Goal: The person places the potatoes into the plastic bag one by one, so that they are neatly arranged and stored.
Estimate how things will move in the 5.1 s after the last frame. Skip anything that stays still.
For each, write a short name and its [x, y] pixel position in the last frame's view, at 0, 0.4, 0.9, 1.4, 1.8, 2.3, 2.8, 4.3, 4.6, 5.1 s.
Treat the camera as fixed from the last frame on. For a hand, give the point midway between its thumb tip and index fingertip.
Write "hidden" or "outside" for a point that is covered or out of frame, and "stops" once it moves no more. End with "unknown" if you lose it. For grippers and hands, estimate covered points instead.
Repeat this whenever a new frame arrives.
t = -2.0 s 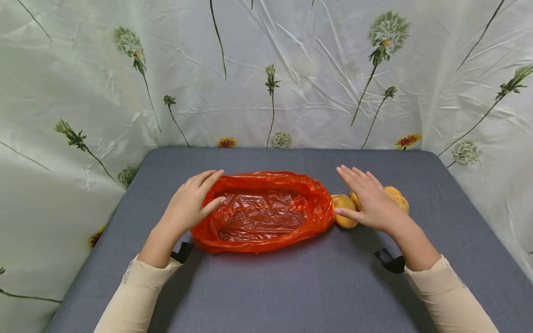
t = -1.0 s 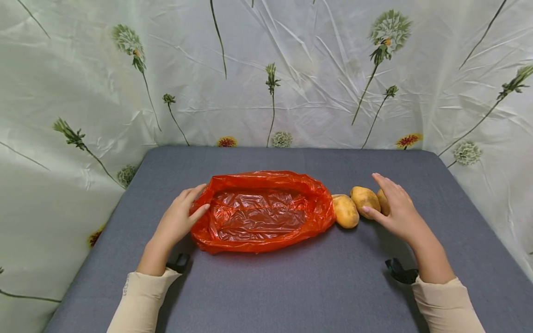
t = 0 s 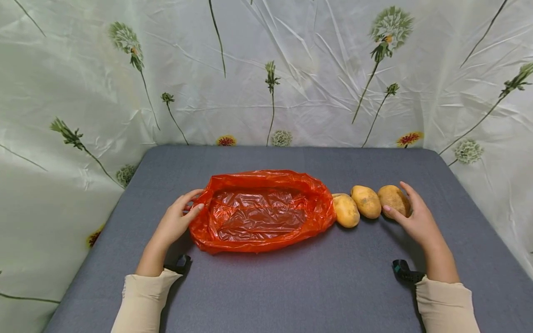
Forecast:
yellow potato: [394, 201] [394, 201] [394, 202] [394, 196] [391, 189] [369, 181] [345, 177] [274, 190] [260, 195] [239, 202]
right hand: [394, 194] [396, 199] [396, 202] [398, 197] [395, 190] [372, 183] [349, 182] [274, 193] [259, 197] [236, 205]

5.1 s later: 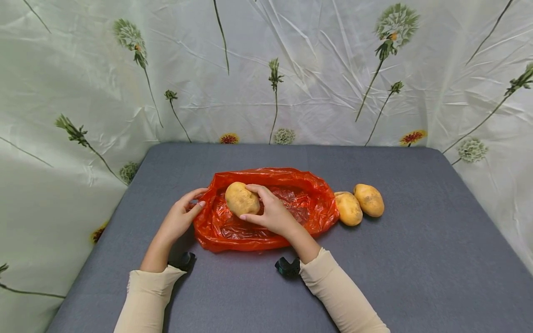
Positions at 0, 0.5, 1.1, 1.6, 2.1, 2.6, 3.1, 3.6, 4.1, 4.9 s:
yellow potato: [242, 200] [230, 207] [229, 213] stops
right hand: [240, 203] [228, 209] [225, 214] [226, 211] [230, 206] [243, 200] [262, 198] [286, 193] [309, 189] [344, 189]

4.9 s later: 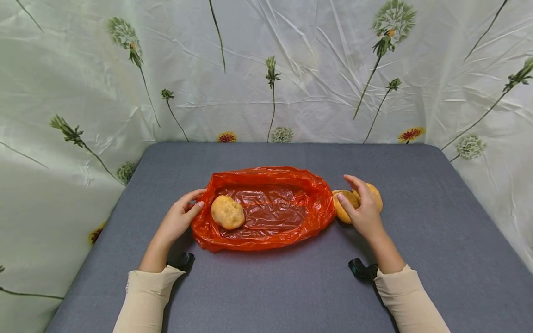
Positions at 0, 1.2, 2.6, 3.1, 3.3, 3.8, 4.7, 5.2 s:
yellow potato: [370, 198] [370, 198] [368, 198] [370, 196] [370, 194] [369, 191] [352, 190] [339, 190]
right hand: [341, 187] [371, 190] [370, 193] [373, 191] [374, 189] [373, 187] [355, 188] [342, 189]

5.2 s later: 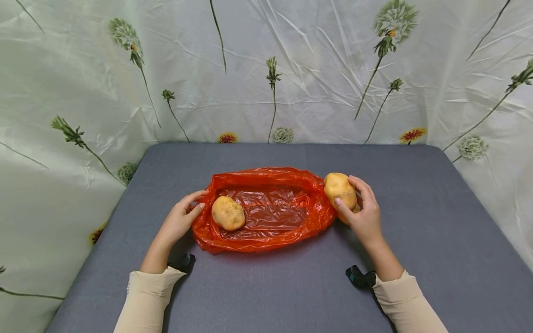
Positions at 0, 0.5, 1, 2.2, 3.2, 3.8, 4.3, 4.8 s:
yellow potato: [340, 191] [322, 189] [302, 189] [259, 198] [256, 205] stops
right hand: [343, 190] [323, 188] [301, 189] [255, 196] [250, 202] [251, 200] [255, 196] [268, 193]

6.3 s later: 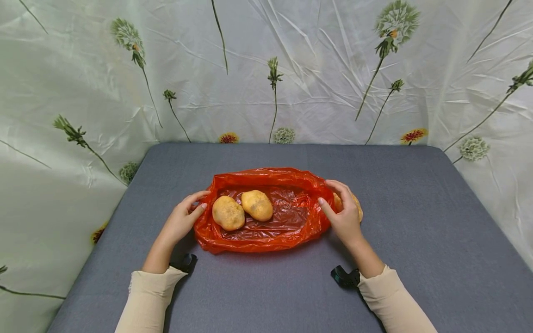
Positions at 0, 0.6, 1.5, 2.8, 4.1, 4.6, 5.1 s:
yellow potato: [350, 207] [350, 207] [348, 207] [350, 206] [355, 200] [351, 196] [335, 192]
right hand: [322, 191] [341, 195] [349, 201] [350, 200] [360, 196] [356, 193] [340, 189]

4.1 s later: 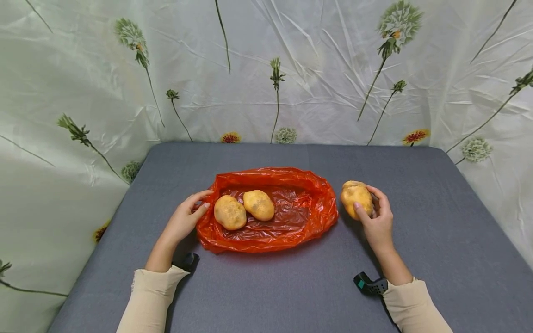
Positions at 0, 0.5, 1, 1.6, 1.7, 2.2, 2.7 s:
yellow potato: [356, 200] [353, 196] [337, 192] [312, 193] [308, 193] [293, 194] [289, 198]
right hand: [362, 196] [358, 193] [341, 189] [314, 189] [310, 189] [293, 190] [287, 193]

